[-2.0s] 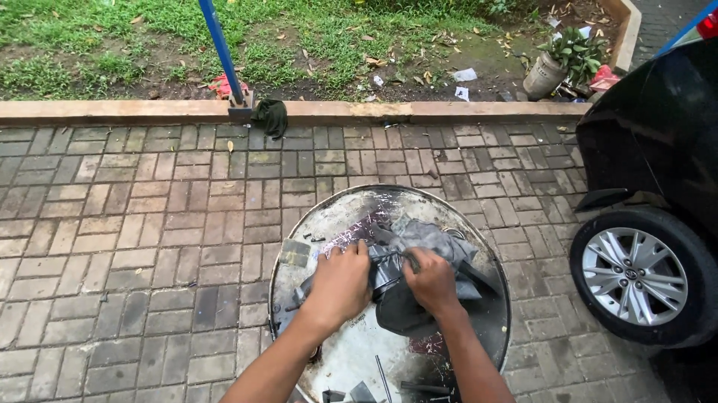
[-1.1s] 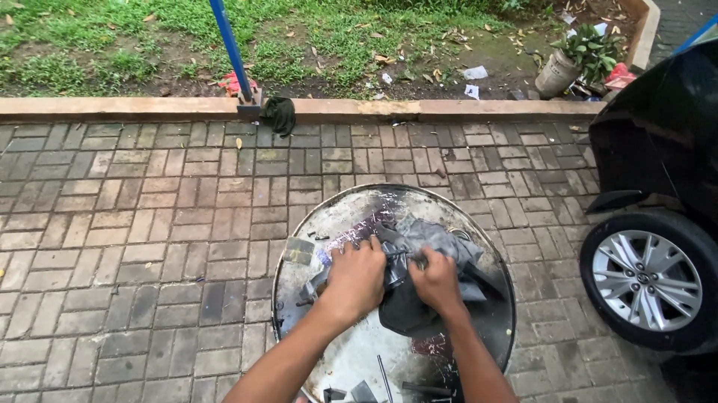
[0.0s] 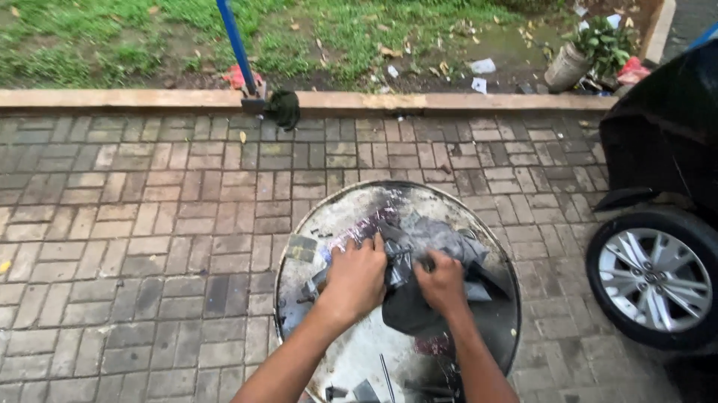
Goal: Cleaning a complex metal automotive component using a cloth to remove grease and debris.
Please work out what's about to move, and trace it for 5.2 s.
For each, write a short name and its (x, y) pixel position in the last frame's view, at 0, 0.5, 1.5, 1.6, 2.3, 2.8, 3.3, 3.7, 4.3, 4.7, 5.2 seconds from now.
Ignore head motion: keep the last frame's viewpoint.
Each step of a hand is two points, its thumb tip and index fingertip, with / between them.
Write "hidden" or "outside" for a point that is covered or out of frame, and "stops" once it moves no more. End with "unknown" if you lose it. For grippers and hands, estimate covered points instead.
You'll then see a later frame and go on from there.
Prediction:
gray metal engine component: (372, 272) (372, 268) (379, 271) (378, 273) (351, 284) (348, 285) stops
small folded dark abrasive cloth: (425, 263) (431, 268) (446, 283) (441, 280) (409, 267) (402, 276) (384, 274) (391, 272) (401, 269) (389, 272) (389, 272)
left hand: (378, 284)/(375, 236) (379, 282)/(378, 235) (371, 291)/(368, 236) (365, 295)/(363, 241) (338, 312)/(327, 258) (346, 310)/(325, 261) stops
right hand: (413, 263)/(420, 263) (418, 266)/(419, 269) (433, 281)/(432, 284) (429, 278)/(435, 266) (399, 271)/(398, 275) (390, 277)/(388, 275) (380, 275)/(381, 277) (377, 270)/(376, 271) stops

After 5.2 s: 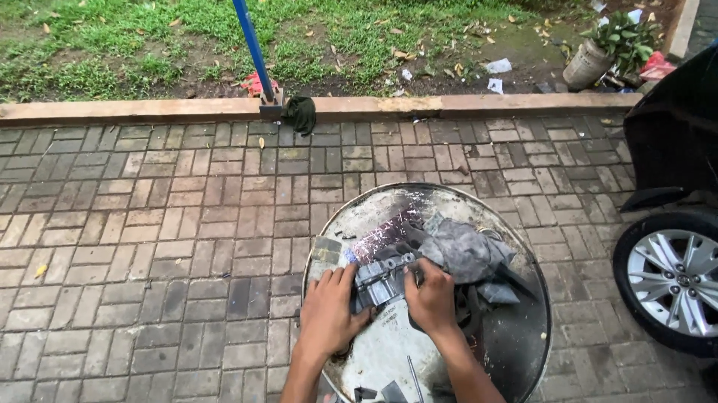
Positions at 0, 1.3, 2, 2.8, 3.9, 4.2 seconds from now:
small folded dark abrasive cloth: (416, 274) (411, 276) (410, 283) (396, 276) (391, 257) (398, 254)
left hand: (373, 311)/(356, 265) (373, 308)/(354, 265) (374, 309)/(353, 263) (369, 316)/(353, 269) (366, 293)/(348, 268) (366, 291)/(349, 265)
right hand: (407, 270)/(407, 277) (407, 278)/(406, 275) (402, 280)/(398, 280) (393, 283)/(392, 278) (376, 257)/(377, 254) (381, 253)/(381, 258)

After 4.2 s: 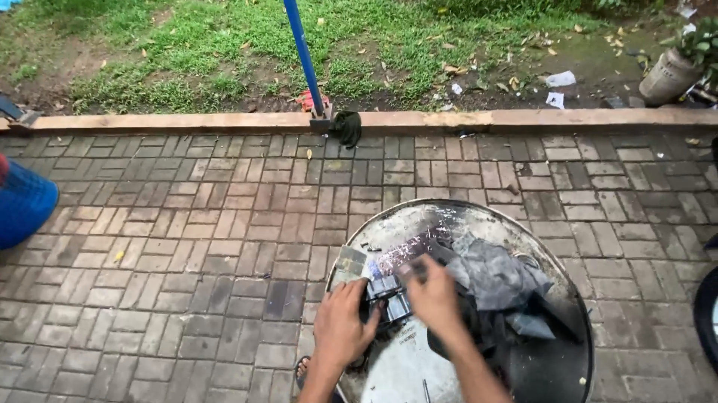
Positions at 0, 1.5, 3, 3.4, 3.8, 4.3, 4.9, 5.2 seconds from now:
small folded dark abrasive cloth: (415, 270) (393, 274) (384, 273) (387, 271) (381, 280) (400, 256) (413, 297) (371, 315)
left hand: (381, 304)/(366, 276) (381, 307)/(366, 278) (380, 302)/(365, 274) (379, 301)/(365, 275) (380, 303)/(368, 277) (382, 305)/(363, 271) (373, 345)/(343, 308) (372, 353)/(341, 312)
right hand: (397, 267)/(398, 273) (380, 281)/(380, 266) (383, 276)/(381, 277) (381, 276)/(382, 268) (387, 280)/(372, 274) (397, 263)/(388, 250) (402, 312)/(406, 283) (367, 325)/(365, 308)

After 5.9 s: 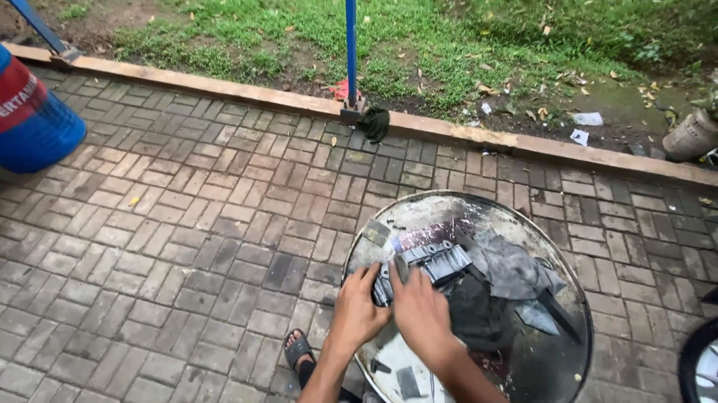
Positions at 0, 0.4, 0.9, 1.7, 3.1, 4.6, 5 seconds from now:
small folded dark abrasive cloth: (401, 268) (397, 261) (401, 265) (406, 280) (442, 311) (414, 292) (411, 286)
left hand: (389, 307)/(376, 261) (382, 309)/(378, 265) (394, 313)/(380, 271) (394, 312)/(379, 268) (411, 313)/(379, 272) (387, 324)/(377, 271) (394, 318)/(378, 272)
right hand: (406, 291)/(394, 260) (400, 289)/(392, 260) (402, 302)/(393, 270) (409, 306)/(395, 270) (439, 324)/(433, 294) (409, 312)/(403, 288) (407, 308)/(400, 285)

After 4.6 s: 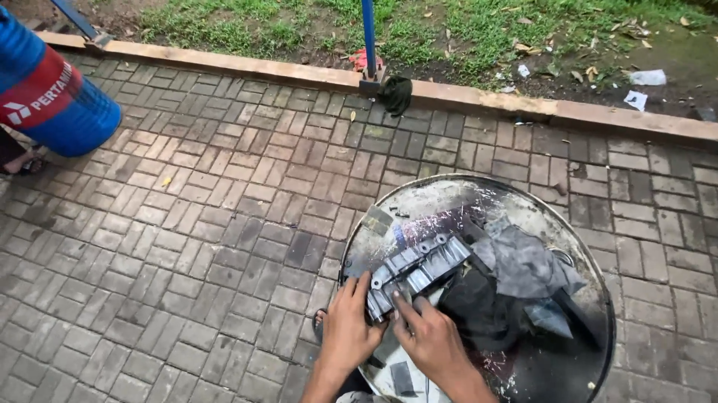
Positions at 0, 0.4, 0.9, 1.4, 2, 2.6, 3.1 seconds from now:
right hand: (396, 315)/(391, 289) (394, 312)/(389, 286) (399, 315)/(393, 290) (398, 313)/(395, 292) (400, 308)/(395, 284) (406, 302)/(404, 290) (392, 286)/(405, 306)

